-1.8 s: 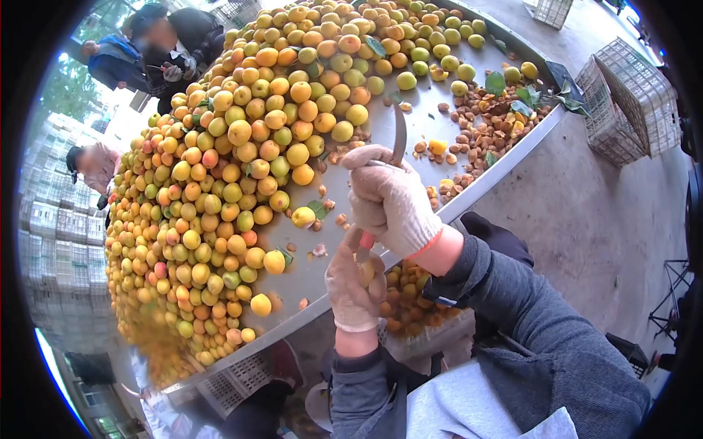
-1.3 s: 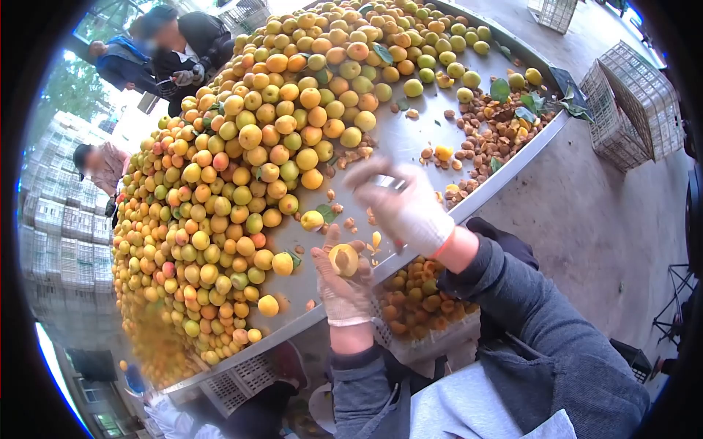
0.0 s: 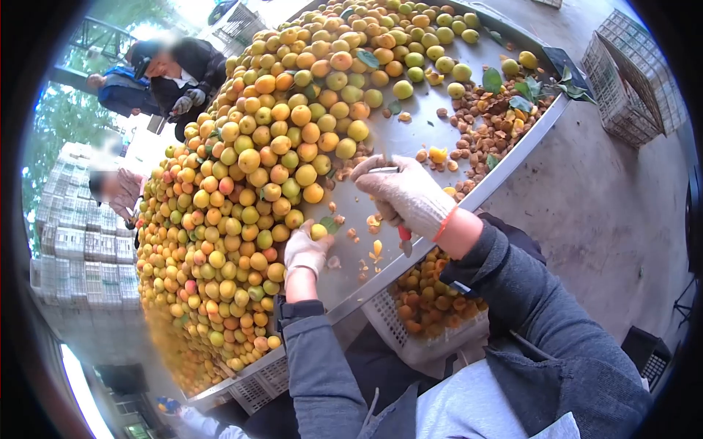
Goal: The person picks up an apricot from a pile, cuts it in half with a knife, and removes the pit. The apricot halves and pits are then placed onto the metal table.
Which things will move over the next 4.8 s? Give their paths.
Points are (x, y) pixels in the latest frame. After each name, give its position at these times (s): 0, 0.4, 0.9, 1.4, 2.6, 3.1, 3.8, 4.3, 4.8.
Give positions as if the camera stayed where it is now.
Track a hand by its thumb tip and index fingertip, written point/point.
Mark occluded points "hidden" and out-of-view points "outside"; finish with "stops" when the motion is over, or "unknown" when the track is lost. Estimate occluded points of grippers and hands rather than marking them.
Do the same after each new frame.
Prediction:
curved knife with red handle: (384, 176) (369, 208) (344, 269) (346, 276) hidden (357, 264) (344, 257) (358, 258) (363, 244)
yellow apricot: (317, 232) (312, 256) (307, 261) (309, 269) (330, 271) (338, 265) (336, 264) (337, 264) (345, 248)
left hand: (324, 236)/(308, 224) (304, 263)/(304, 241) (285, 273)/(308, 243) (295, 275)/(317, 254) (355, 265)/(329, 248) (334, 269)/(334, 244) (352, 262)/(336, 245) (319, 260)/(341, 239) (335, 252)/(366, 236)
right hand: (361, 182)/(360, 181) (356, 236)/(351, 235) (351, 283)/(342, 276) (349, 284)/(340, 277) (354, 283)/(353, 274) (356, 289)/(357, 284) (350, 284)/(349, 281) (353, 275)/(337, 255) (354, 256)/(347, 236)

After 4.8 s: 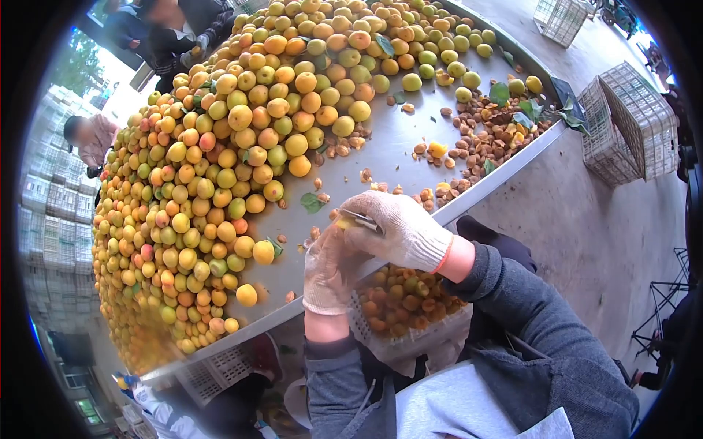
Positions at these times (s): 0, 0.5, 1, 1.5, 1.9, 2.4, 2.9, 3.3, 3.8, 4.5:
curved knife with red handle: (365, 221) (378, 176) (400, 153) (408, 180) (413, 159) (381, 200) (397, 157) (311, 301) (321, 239) (436, 139)
yellow apricot: (345, 222) (356, 207) (342, 246) (366, 254) (351, 244) (360, 254) (369, 265) (345, 258) (319, 250) hidden
apricot pits and scraps: (379, 187) (379, 187) (379, 187) (379, 187) (379, 187) (379, 187) (379, 187) (379, 187) (379, 187) (370, 211)
left hand: (330, 226)/(363, 214) (342, 231)/(347, 216) (313, 230)/(346, 219) (343, 232)/(363, 232) (329, 231)/(352, 229) (367, 252)/(360, 230) (348, 241)/(378, 249) (325, 242)/(331, 228) (294, 229)/(312, 217) (339, 261)/(319, 248)
right hand: (353, 233)/(347, 209) (362, 192)/(356, 191) (365, 169)/(353, 161) (357, 183)/(350, 173) (367, 170)/(357, 158) (336, 213)/(325, 209) (362, 172)/(351, 155) (315, 268)/(298, 259) (335, 251)/(335, 238) (417, 137)/(415, 123)

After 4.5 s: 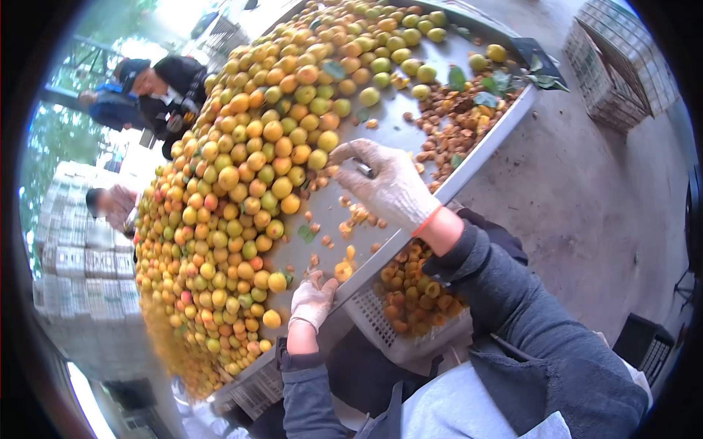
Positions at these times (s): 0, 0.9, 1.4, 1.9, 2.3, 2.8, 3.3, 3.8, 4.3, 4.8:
curved knife with red handle: (362, 168) (457, 101) (410, 144) (312, 244) (313, 246) (307, 274) (312, 276) (319, 271) (326, 266) (328, 273)
yellow apricot: (277, 282) (277, 282) (275, 281) (274, 267) (298, 272) (273, 272) (277, 275) (293, 273) stops
apricot pits and scraps: (351, 233) (414, 172) (416, 174) stops
left hand: (334, 281)/(319, 271) (396, 197)/(388, 192) (275, 276)/(266, 273) (276, 279)/(265, 253) (314, 272)/(286, 250) (259, 284)/(267, 259) (265, 284)/(272, 260) (297, 275)/(279, 261) (315, 271)/(289, 259) (288, 279)/(306, 258)
right hand: (342, 175)/(340, 160) (440, 87)/(433, 81) (393, 122)/(382, 125) (304, 265)/(304, 258) (308, 266)/(307, 253) (309, 286)/(303, 273) (313, 285)/(306, 275) (319, 278)/(311, 275) (328, 284)/(321, 281) (325, 276)/(322, 272)

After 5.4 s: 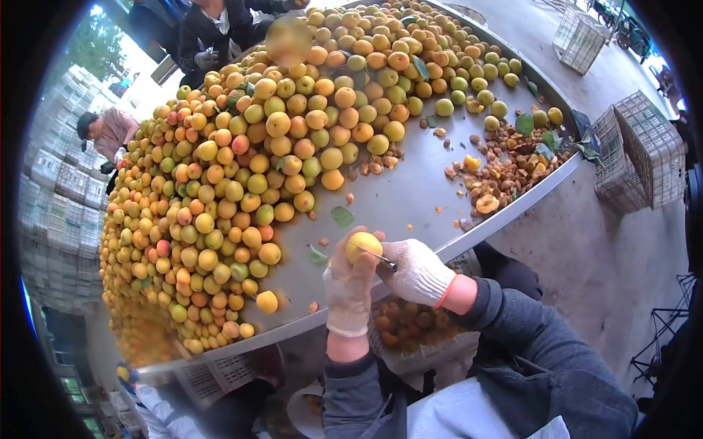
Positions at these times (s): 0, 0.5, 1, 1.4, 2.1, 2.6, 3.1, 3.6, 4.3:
curved knife with red handle: (380, 258) (382, 262) (380, 252) (386, 266) (392, 270) (369, 268) (384, 263) (375, 274) (400, 230)
yellow apricot: (364, 249) (363, 253) (364, 251) (364, 251) (366, 252) (346, 253) (367, 253) (346, 263) (377, 264)
left hand: (374, 252)/(359, 229) (378, 262)/(353, 233) (389, 260)/(349, 233) (382, 258)/(353, 231) (377, 252)/(350, 229) (332, 252)/(347, 235) (385, 264)/(346, 236) (359, 270)/(331, 242) (394, 265)/(371, 243)
right hand: (378, 265)/(365, 254) (382, 271)/(369, 263) (377, 280)/(370, 280) (382, 272)/(368, 260) (384, 272)/(378, 267) (381, 278)/(380, 276) (382, 274)/(373, 270) (390, 292)/(381, 293) (382, 263)/(376, 247)

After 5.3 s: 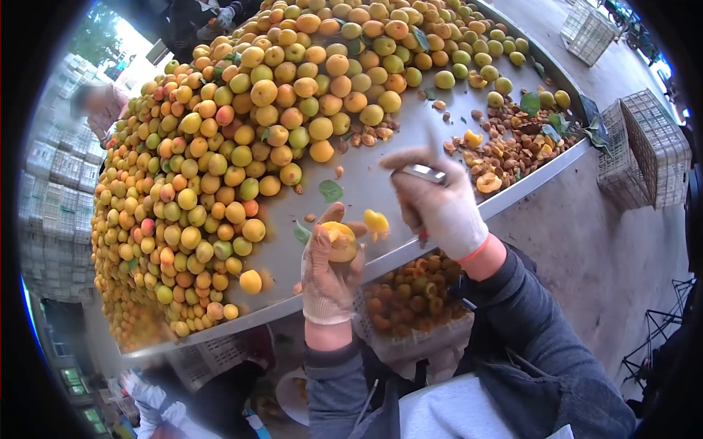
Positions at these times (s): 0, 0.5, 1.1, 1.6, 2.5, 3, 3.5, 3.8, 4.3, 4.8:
curved knife with red handle: (431, 167) (451, 161) (337, 250) (355, 243) (454, 151) (454, 146) (421, 165) (409, 192) (354, 257) (362, 254)
yellow apricot: (337, 241) (392, 265) (361, 246) (337, 232) hidden hidden hidden hidden hidden hidden
orange-yellow apricot: (250, 282) (250, 282) (250, 282) (250, 282) (250, 282) (260, 272) (272, 260) (306, 243) (314, 243) (331, 250)
apricot half: (377, 223) (372, 200) (372, 200) (372, 200) (376, 205) hidden hidden hidden hidden hidden
left hand: (291, 228)/(338, 214) (362, 225)/(400, 244) (393, 250)/(375, 223) (336, 225)/(350, 220) (378, 214)/(364, 200) (314, 271)/(270, 248) (286, 266)/(269, 253) (312, 249)/(298, 222) (276, 246)/(320, 220) (345, 244)/(332, 231)
right hand: (401, 179)/(390, 166) (402, 172)/(392, 154) (328, 255)/(311, 250) (365, 245)/(362, 233) (437, 161)/(441, 135) (428, 162)/(426, 150) (400, 187)/(392, 171) (392, 212)/(376, 205) (354, 272)/(340, 263) (354, 266)/(346, 260)

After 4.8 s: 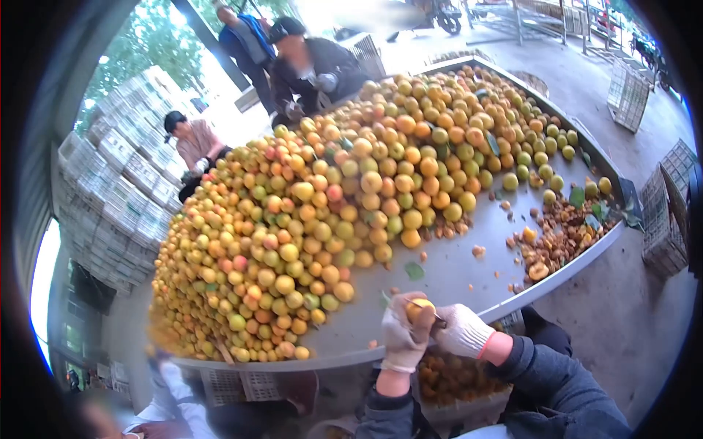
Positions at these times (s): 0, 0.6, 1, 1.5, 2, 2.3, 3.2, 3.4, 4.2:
curved knife with red handle: (437, 319) (440, 309) (448, 313) (447, 311) (447, 310) (468, 288) (522, 267) (506, 283) (482, 267)
orange-yellow apricot: (420, 311) (429, 306) (431, 305) (435, 304) (432, 302) (451, 300) (447, 320) (449, 319) (443, 316)
left hand: (431, 307)/(420, 299) (452, 314)/(425, 289) (454, 317)/(433, 292) (455, 311)/(433, 286) (447, 312)/(432, 281) (462, 311)/(444, 281) (440, 300)/(450, 305) (442, 299)/(450, 306) (433, 294)/(444, 300)
right hand: (430, 327)/(424, 323) (431, 325)/(429, 319) (442, 321)/(433, 310) (444, 318)/(440, 307) (455, 323)/(452, 324) (462, 303)/(459, 285) (481, 271)/(480, 259) (466, 286)/(463, 275) (472, 248)/(471, 240)

